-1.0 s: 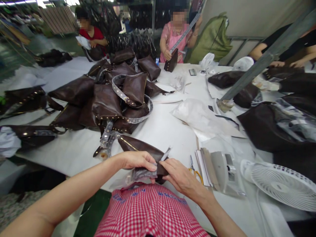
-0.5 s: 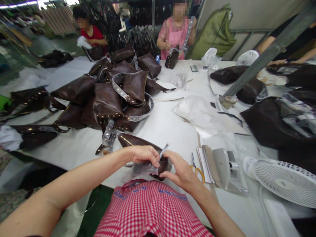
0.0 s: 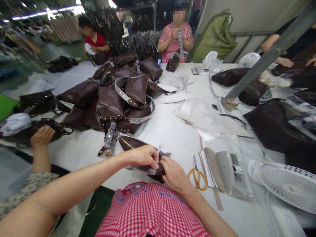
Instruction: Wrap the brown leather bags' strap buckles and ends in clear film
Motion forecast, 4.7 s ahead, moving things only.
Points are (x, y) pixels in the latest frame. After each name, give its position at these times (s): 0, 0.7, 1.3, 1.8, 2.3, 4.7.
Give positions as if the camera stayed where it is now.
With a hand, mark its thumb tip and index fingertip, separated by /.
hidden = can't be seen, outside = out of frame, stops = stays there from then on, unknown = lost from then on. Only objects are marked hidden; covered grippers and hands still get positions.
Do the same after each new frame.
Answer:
brown leather bag with studded strap: (141, 149) (142, 150) (144, 153) (151, 159) (145, 154) (153, 158)
left hand: (157, 168)/(156, 166) (158, 166)/(152, 168) (175, 171)/(173, 171) (145, 163)/(149, 159) (160, 172)/(164, 162) (163, 172)/(164, 163)
right hand: (165, 172)/(159, 162) (163, 168)/(160, 163) (168, 176)/(172, 156) (183, 171)/(177, 164) (180, 175)/(172, 165) (165, 175)/(166, 162)

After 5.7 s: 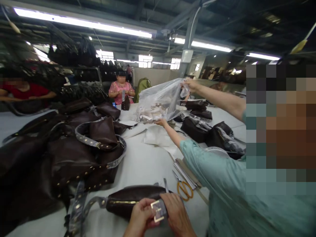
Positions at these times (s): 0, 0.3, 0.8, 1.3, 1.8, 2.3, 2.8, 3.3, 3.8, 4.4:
brown leather bag with studded strap: (136, 199) (134, 202) (136, 198) (143, 204) (144, 201) (141, 203) (143, 205) (141, 202) (148, 214) outside
left hand: (158, 212)/(156, 205) (155, 211)/(154, 204) (157, 210)/(154, 203) (112, 215)/(105, 229) (89, 225)/(81, 232) (88, 230)/(77, 234) outside (59, 190)/(59, 191) (110, 170)/(104, 167) (92, 145)/(92, 144)
right hand: (170, 207)/(160, 198) (170, 205)/(160, 195) (170, 206)/(161, 190) (179, 200)/(174, 189) (183, 203)/(178, 190) (169, 207)/(161, 195) (167, 214)/(158, 195) (158, 205)/(153, 185) (112, 160)/(101, 155) (137, 186)/(129, 207)

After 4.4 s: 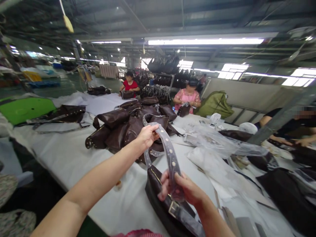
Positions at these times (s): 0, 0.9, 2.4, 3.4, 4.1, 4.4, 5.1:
brown leather bag with studded strap: (165, 205) (178, 204) (179, 195) (182, 202) (182, 204) (183, 202) (185, 204)
left hand: (159, 125)/(160, 125) (186, 151)/(191, 153) (193, 165)/(190, 168) (197, 198)/(194, 197) (196, 200)/(191, 201) (193, 192)/(196, 197) (186, 183)/(187, 186)
right hand: (178, 171)/(165, 180) (215, 181)/(206, 185) (195, 175)/(189, 169) (201, 202)/(196, 203) (198, 210)/(194, 204) (201, 205)/(199, 204) (202, 193)/(199, 175)

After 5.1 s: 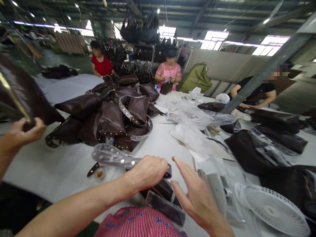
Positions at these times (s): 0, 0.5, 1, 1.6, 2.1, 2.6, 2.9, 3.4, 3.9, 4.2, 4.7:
brown leather bag with studded strap: (159, 192) (155, 189) (156, 188) (156, 187) (155, 186) (156, 186) (155, 186) (153, 184) (153, 181) stops
left hand: (161, 169)/(162, 171) (160, 162)/(163, 160) (162, 166)/(165, 165) (162, 160)/(164, 158) (159, 159)/(165, 152) (159, 158)/(164, 151) (161, 153)/(164, 153) (160, 157)/(164, 155) (159, 153)/(161, 145) (158, 155)/(162, 151) (156, 156)/(160, 147)
right hand: (176, 177)/(173, 159) (165, 162)/(161, 159) (169, 164)/(164, 159) (168, 160)/(165, 151) (167, 156)/(165, 153) (169, 157)/(168, 146) (166, 154)/(164, 143) (165, 155)/(162, 145) (167, 149)/(167, 142) (167, 152)/(159, 138) (166, 155)/(161, 141)

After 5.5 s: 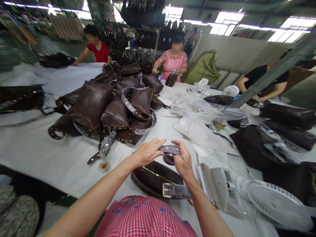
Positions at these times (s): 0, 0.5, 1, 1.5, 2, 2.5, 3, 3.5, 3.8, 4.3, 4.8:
brown leather bag with studded strap: (158, 179) (158, 178) (156, 181) (158, 178) (157, 173) (153, 174) (157, 179) (156, 179) (156, 181) (158, 184) (166, 179)
left hand: (163, 153)/(168, 142) (162, 154)/(166, 148) (160, 154)/(165, 145) (163, 162)/(168, 149) (162, 153)/(162, 157) (162, 153)/(162, 156) (171, 171)/(164, 172) (165, 185)/(166, 185) (167, 183)/(167, 184) (173, 181)/(171, 187) (178, 173)/(172, 175)
right hand: (174, 154)/(171, 143) (173, 156)/(172, 147) (168, 151)/(169, 146) (167, 159)/(163, 147) (168, 162)/(170, 148) (182, 195)/(175, 185) (187, 192)/(184, 185) (174, 187)/(171, 178) (174, 187)/(171, 175) (176, 184)/(171, 172) (191, 184)/(185, 177)

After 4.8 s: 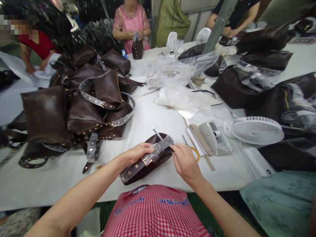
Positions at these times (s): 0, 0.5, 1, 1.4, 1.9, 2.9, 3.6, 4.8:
brown leather bag with studded strap: (148, 160) (146, 158) (143, 159) (143, 158) (143, 159) (143, 159) (149, 151) (149, 151)
left hand: (157, 150)/(155, 153) (161, 148)/(157, 150) (157, 148)/(155, 152) (157, 147)/(157, 151) (156, 146)/(157, 153) (151, 145)/(150, 147) (152, 139)/(150, 143) (151, 138)/(151, 141)
right hand: (172, 154)/(166, 150) (152, 155)/(155, 160) (149, 159)/(156, 160) (154, 160)/(156, 165) (152, 160)/(154, 167) (165, 171)/(164, 174) (203, 140)/(200, 140) (202, 142)/(202, 140)

